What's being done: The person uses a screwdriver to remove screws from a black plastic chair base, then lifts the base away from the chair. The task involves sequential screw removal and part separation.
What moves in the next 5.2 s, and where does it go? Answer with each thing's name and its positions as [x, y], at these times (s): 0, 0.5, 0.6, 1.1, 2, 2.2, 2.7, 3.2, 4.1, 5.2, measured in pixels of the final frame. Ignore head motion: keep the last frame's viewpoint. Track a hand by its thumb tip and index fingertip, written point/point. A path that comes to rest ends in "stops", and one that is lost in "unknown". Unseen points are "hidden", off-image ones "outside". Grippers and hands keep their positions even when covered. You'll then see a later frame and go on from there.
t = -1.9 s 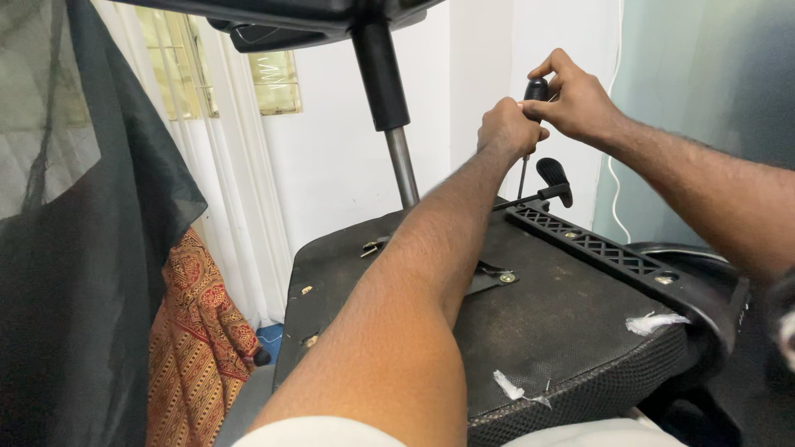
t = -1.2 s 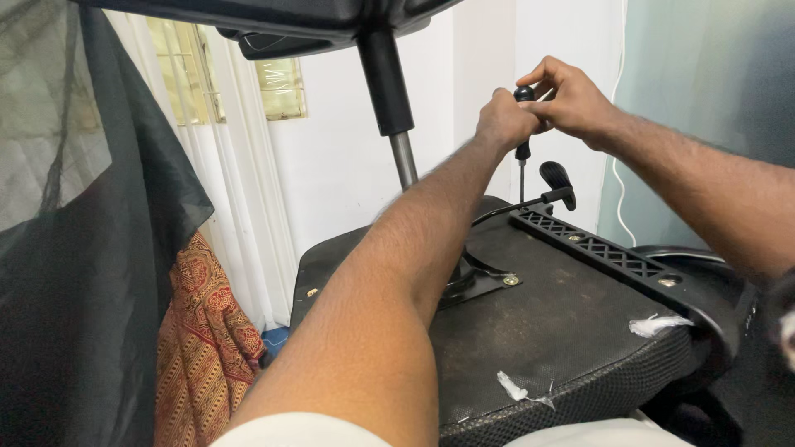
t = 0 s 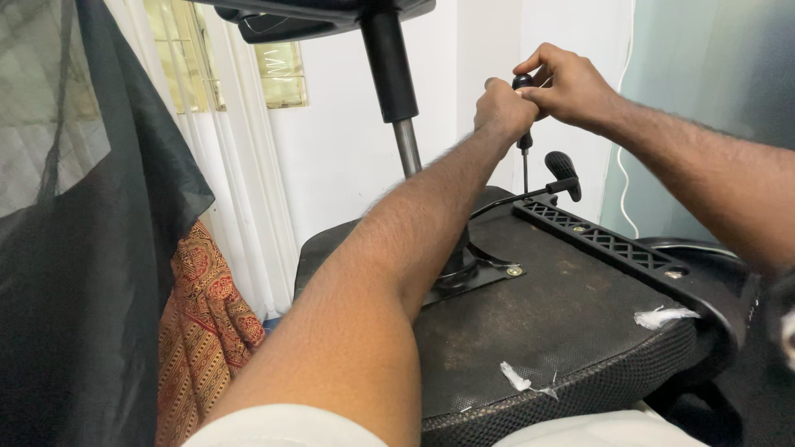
left hand: [539, 103]/[503, 99] [532, 98]/[521, 104] [535, 102]/[526, 101] [554, 112]/[518, 100] [548, 111]/[533, 115] [551, 103]/[515, 106] [542, 116]/[529, 113] [545, 118]/[532, 116] [535, 116]/[505, 107] [542, 119]/[513, 105]
right hand: [523, 92]/[527, 75] [527, 90]/[520, 73] [530, 91]/[517, 74] [530, 93]/[544, 77] [530, 87]/[526, 71] [527, 88]/[543, 72] [542, 83]/[543, 74] [531, 91]/[532, 78] [539, 90]/[528, 75] [540, 92]/[525, 78]

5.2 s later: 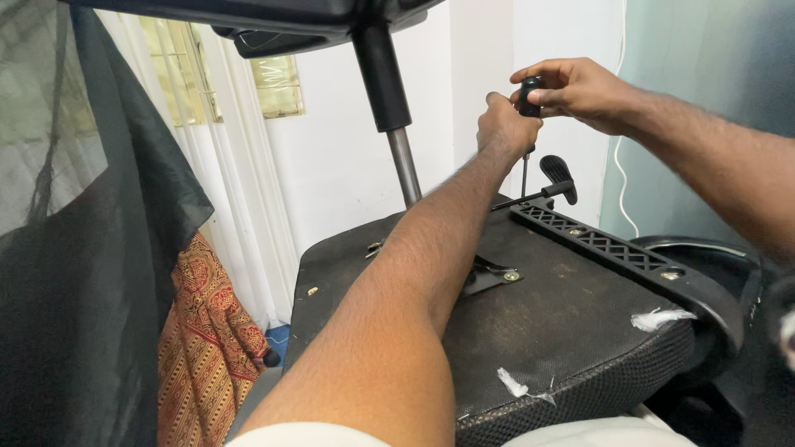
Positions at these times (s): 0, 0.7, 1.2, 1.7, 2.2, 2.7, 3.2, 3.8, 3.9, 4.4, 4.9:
left hand: [536, 122]/[507, 109] [526, 125]/[518, 124] [527, 122]/[528, 124] [535, 118]/[520, 123] [541, 121]/[527, 118] [524, 123]/[520, 126] [547, 118]/[528, 123] [531, 118]/[530, 126] [532, 117]/[531, 124] [529, 122]/[520, 125] [535, 115]/[521, 118]
right hand: [532, 95]/[517, 82] [528, 95]/[522, 77] [519, 100]/[535, 79] [527, 91]/[516, 78] [517, 97]/[545, 79] [526, 94]/[516, 80] [516, 96]/[526, 79] [516, 95]/[527, 79] [515, 97]/[535, 79] [525, 91]/[514, 78] [508, 98]/[521, 80]

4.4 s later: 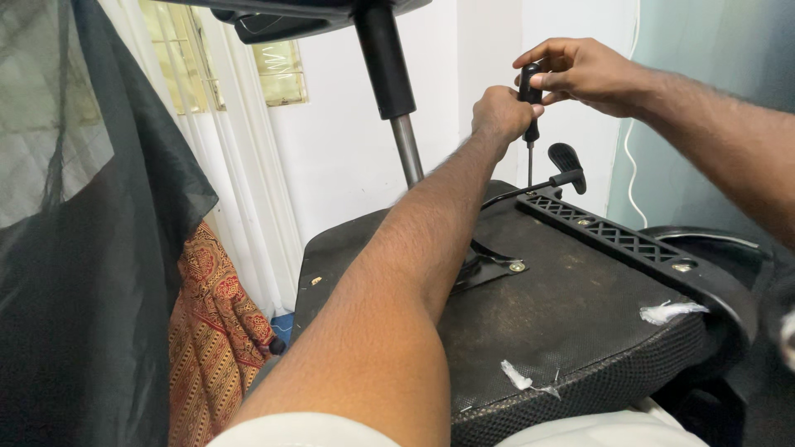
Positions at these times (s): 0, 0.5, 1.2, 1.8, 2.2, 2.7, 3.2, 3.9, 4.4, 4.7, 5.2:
left hand: [538, 111]/[529, 113] [545, 103]/[530, 106] [538, 97]/[533, 111] [538, 106]/[525, 112] [533, 100]/[524, 101] [538, 106]/[521, 112] [543, 100]/[538, 106] [534, 107]/[508, 90] [540, 107]/[508, 91] [534, 107]/[511, 94] [534, 105]/[524, 108]
right hand: [535, 78]/[524, 64] [517, 85]/[531, 67] [520, 85]/[542, 63] [528, 75]/[516, 64] [517, 84]/[535, 64] [528, 79]/[515, 66] [520, 85]/[538, 64] [521, 86]/[536, 67] [529, 79]/[531, 64] [528, 84]/[527, 70] [521, 85]/[525, 66]

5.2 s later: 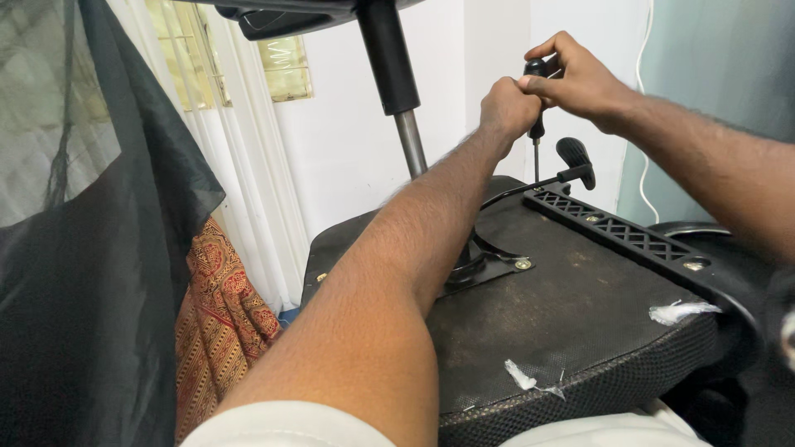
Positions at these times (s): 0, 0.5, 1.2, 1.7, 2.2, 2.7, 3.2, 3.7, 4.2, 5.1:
left hand: [545, 99]/[535, 103] [548, 94]/[520, 99] [548, 101]/[533, 108] [554, 100]/[544, 104] [553, 100]/[535, 104] [557, 102]/[549, 111] [552, 102]/[537, 108] [547, 99]/[537, 104] [549, 102]/[540, 109] [550, 103]/[535, 112]
right hand: [532, 79]/[535, 60] [535, 77]/[531, 59] [545, 72]/[530, 59] [541, 79]/[558, 57] [552, 76]/[540, 56] [534, 86]/[555, 63] [545, 77]/[525, 64] [523, 83]/[546, 62] [542, 78]/[533, 64] [538, 74]/[531, 64]

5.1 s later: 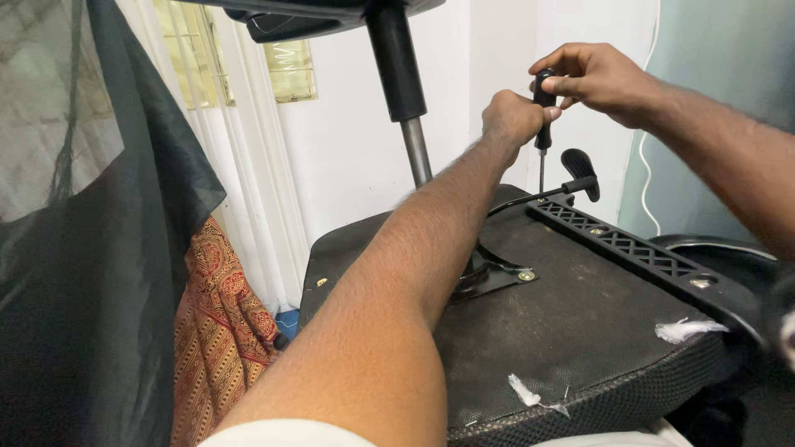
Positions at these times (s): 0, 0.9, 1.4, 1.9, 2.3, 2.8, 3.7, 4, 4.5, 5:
right hand: [545, 84]/[538, 74] [551, 85]/[553, 75] [543, 81]/[549, 72] [537, 93]/[536, 76] [535, 90]/[546, 73] [543, 91]/[550, 74] [542, 93]/[548, 76] [539, 93]/[562, 73] [546, 88]/[545, 72] [548, 83]/[546, 69]

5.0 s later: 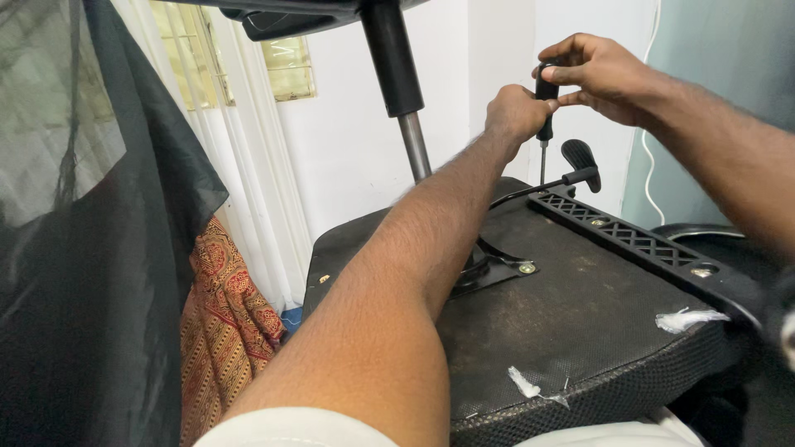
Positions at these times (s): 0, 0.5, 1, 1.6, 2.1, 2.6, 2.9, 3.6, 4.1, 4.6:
right hand: [547, 73]/[546, 59] [534, 84]/[554, 65] [547, 76]/[533, 63] [529, 80]/[546, 64] [547, 78]/[542, 63] [549, 77]/[552, 64] [556, 78]/[538, 62] [551, 74]/[548, 59] [542, 83]/[557, 68] [558, 74]/[545, 62]

